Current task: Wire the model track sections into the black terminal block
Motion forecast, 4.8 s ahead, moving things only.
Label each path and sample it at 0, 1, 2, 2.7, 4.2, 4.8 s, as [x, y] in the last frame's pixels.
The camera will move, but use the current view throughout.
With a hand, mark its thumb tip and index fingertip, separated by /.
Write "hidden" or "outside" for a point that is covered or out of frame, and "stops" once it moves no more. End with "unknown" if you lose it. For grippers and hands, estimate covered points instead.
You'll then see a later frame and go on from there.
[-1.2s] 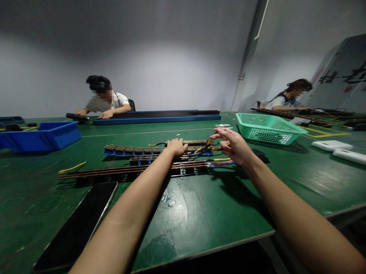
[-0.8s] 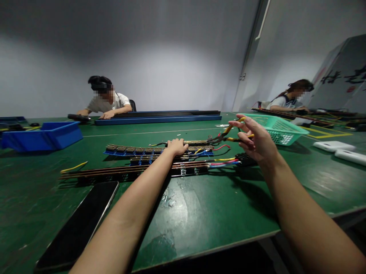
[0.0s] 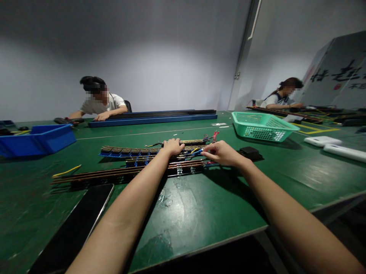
yellow-handled pliers: [206, 150] [220, 129] [221, 133] [221, 132] [235, 184] [217, 181]
black terminal block with colored wires: [250, 154] [250, 154] [250, 154] [250, 154] [250, 154] [243, 145]
right hand: [202, 154]/[205, 159] [219, 128]/[219, 123] [218, 128]/[220, 131] [221, 126]/[223, 120] [224, 185]/[221, 172] [222, 200]/[201, 193]

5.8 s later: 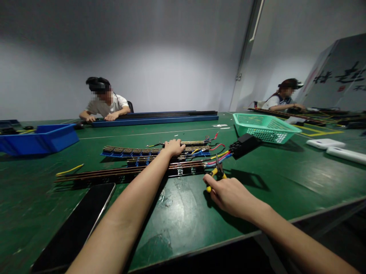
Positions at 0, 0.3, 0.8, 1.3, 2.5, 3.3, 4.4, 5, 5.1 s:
yellow-handled pliers: [217, 175] [218, 175] [232, 180] [223, 179] [200, 145] [232, 129] hidden [210, 138] [219, 132]
black terminal block with colored wires: [245, 145] [246, 151] [246, 159] [247, 157] [250, 156] stops
right hand: [214, 189]/[208, 185] [209, 187]/[208, 182] [239, 159]/[236, 176] [216, 181]/[214, 178] [194, 142]/[194, 142] [238, 120]/[233, 117] unknown

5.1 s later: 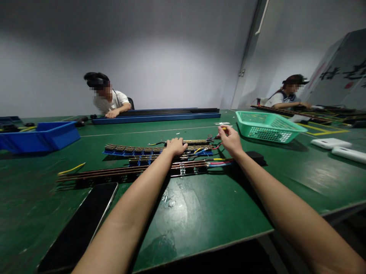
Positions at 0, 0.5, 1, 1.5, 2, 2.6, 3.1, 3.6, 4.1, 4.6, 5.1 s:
yellow-handled pliers: [222, 131] [239, 135] [240, 172] [240, 174] [235, 175] [224, 179] [236, 176] [228, 154] [209, 141] [193, 158] [227, 133]
black terminal block with colored wires: [254, 158] [254, 158] [254, 158] [254, 158] [254, 158] [250, 152] [253, 155] stops
right hand: [217, 128]/[216, 129] [234, 134]/[237, 124] [250, 182]/[257, 167] [247, 183]/[252, 167] [227, 181]/[233, 171] [217, 186]/[216, 186] [239, 169]/[235, 175] [234, 151]/[223, 149] [211, 127]/[207, 132] [186, 174]/[183, 170] [230, 118]/[224, 124]

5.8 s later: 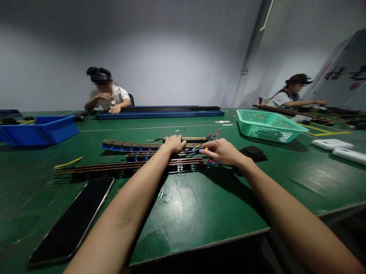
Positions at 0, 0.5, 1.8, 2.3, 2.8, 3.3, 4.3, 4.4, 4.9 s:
yellow-handled pliers: [205, 146] hidden [239, 149] [249, 167] [238, 169] [216, 177] [238, 174] [236, 172] [215, 156]

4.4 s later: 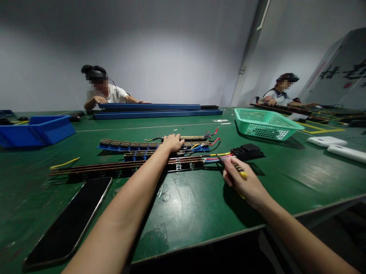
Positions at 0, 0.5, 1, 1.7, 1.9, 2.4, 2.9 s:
yellow-handled pliers: [234, 169] [213, 153] [204, 149] [201, 148] [192, 156] [212, 134] [222, 130]
right hand: [223, 159]/[226, 172] [211, 147]/[205, 152] [199, 132]/[192, 139] [192, 143]/[189, 142] [184, 174]/[182, 162] [210, 131]/[208, 127] [221, 127]/[219, 125]

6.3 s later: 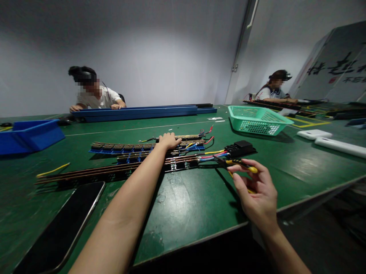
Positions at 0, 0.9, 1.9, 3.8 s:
yellow-handled pliers: [236, 169] [217, 169] [199, 131] [189, 138]
right hand: [234, 174]/[241, 161] [205, 170]/[211, 173] [197, 123]/[193, 118] [202, 126]/[196, 131]

